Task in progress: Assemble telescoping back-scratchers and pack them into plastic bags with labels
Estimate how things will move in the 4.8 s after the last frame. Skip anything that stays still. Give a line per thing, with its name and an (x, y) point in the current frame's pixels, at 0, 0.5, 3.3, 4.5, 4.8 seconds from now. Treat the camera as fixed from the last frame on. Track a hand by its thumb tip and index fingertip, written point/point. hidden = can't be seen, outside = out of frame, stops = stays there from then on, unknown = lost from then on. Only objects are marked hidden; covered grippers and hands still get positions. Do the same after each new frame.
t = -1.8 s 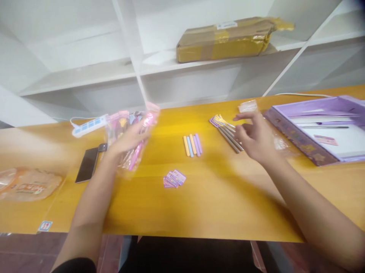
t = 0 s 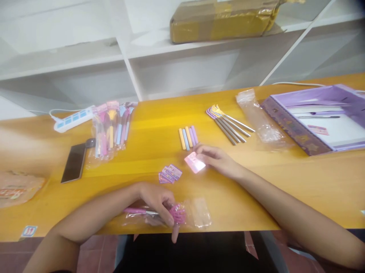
pink back-scratcher claw with metal shaft: (169, 215) (171, 202) (213, 112) (201, 144) (199, 151)
pink handle grip: (134, 211) (139, 206) (172, 128) (168, 129) (165, 131)
clear plastic bag: (185, 214) (189, 200) (267, 113) stops
pink label card: (194, 162) (175, 170) stops
left hand: (176, 226)/(174, 245) (183, 204)/(184, 216) (174, 133)/(163, 139) (161, 111)/(156, 129) (159, 111)/(154, 128)
right hand: (196, 158)/(198, 163) (188, 178)/(184, 173) (182, 133)/(208, 135) (166, 126)/(187, 142) (162, 128)/(188, 145)

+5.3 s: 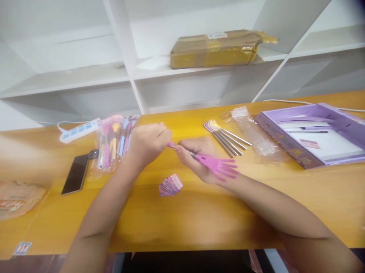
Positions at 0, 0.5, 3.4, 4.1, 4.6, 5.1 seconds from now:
pink back-scratcher claw with metal shaft: (210, 162) (207, 139) (231, 135) stops
pink handle grip: (171, 145) (172, 139) (180, 146) stops
clear plastic bag: (253, 131) (253, 131) (253, 131) (257, 131) (260, 134) (263, 137)
left hand: (163, 128)/(159, 143) (162, 130)/(162, 142) (176, 153)/(177, 148) stops
right hand: (170, 145)/(191, 159) (169, 132)/(188, 145) (237, 126)/(240, 127) (254, 116)/(255, 116) (257, 125)/(259, 120) (239, 121)/(239, 112)

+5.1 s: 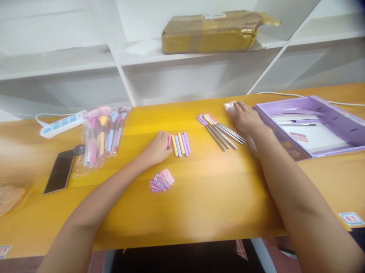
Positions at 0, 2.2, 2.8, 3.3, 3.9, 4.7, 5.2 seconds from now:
yellow back-scratcher claw with metal shaft: (104, 121) (105, 113) (172, 135) (164, 135) (157, 130) (161, 134) (146, 126)
yellow handle grip: (102, 143) (101, 145) (115, 154) hidden hidden hidden hidden
clear plastic bag: hidden (105, 119) (175, 132) (173, 134) (167, 130) (171, 132) (168, 118)
pink label card: hidden (108, 100) (136, 112) (185, 132) (181, 126) (183, 127) (193, 118)
left hand: (169, 146)/(170, 142) (110, 119)/(107, 117) (170, 145)/(180, 131) (181, 143)/(182, 127) (174, 141)/(179, 125) (180, 146)/(184, 122) (165, 135)/(165, 121)
right hand: (232, 114)/(232, 105) (241, 89)/(229, 92) (187, 125)/(182, 121) (188, 143)/(184, 122) (208, 124)/(201, 129) (192, 131)/(197, 129) (201, 114)/(199, 124)

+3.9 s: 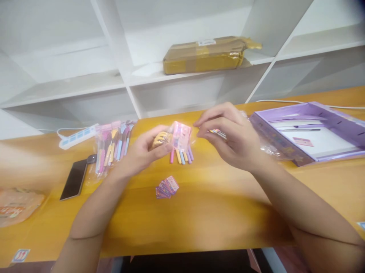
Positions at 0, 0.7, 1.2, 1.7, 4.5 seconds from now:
yellow back-scratcher claw with metal shaft: (161, 140) (164, 143) (153, 137) (138, 131) (202, 141)
clear plastic bag: (170, 139) (173, 140) (170, 130) (157, 120) (253, 141)
pink label card: (181, 136) (183, 136) (190, 129) (171, 185) (172, 183)
left hand: (175, 148)/(180, 135) (181, 152)/(184, 132) (167, 143)/(168, 132) (156, 132)/(155, 125) (187, 154)/(186, 166)
right hand: (203, 133)/(197, 138) (191, 139)/(195, 137) (197, 125)/(198, 133) (170, 179)/(176, 180) (237, 119)/(239, 111)

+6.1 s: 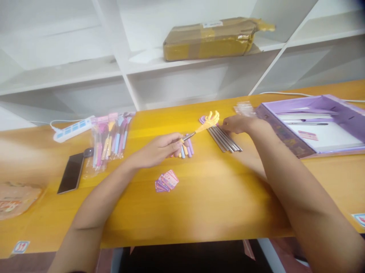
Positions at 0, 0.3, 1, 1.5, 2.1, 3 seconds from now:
yellow back-scratcher claw with metal shaft: (205, 125) (202, 123) (210, 142) (205, 145) (302, 63) (227, 127)
yellow handle grip: (180, 142) (179, 141) (173, 139) (170, 138) (97, 106) (131, 125)
left hand: (186, 143)/(182, 153) (185, 142)/(183, 151) (169, 139)/(168, 147) (164, 129)/(159, 141) (100, 108)/(103, 118) (132, 129)/(130, 133)
right hand: (218, 125)/(224, 128) (209, 136)/(220, 133) (175, 135)/(190, 151) (174, 136)/(190, 151) (254, 82)/(269, 100) (229, 129)/(233, 131)

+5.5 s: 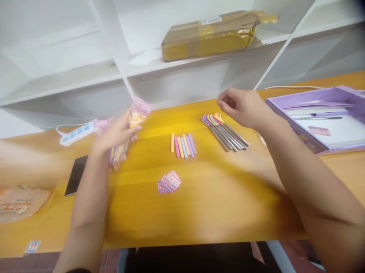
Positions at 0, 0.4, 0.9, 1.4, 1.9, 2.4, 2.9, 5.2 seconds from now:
yellow back-scratcher with handle: hidden (170, 149) (170, 146) (167, 143) (163, 145) (146, 130) (175, 147) (221, 137)
clear plastic bag: hidden (173, 146) (174, 143) (172, 140) (172, 137) (154, 121) (182, 139) (251, 105)
pink label card: hidden (193, 134) (190, 129) (188, 127) (191, 124) (173, 176) stops
right hand: (219, 105)/(220, 106) (189, 143)/(198, 123) (200, 126)/(195, 127) (196, 125)/(200, 127) (198, 117)/(199, 125) (172, 170)/(175, 171) (190, 123)/(197, 141) (207, 156)/(216, 150)

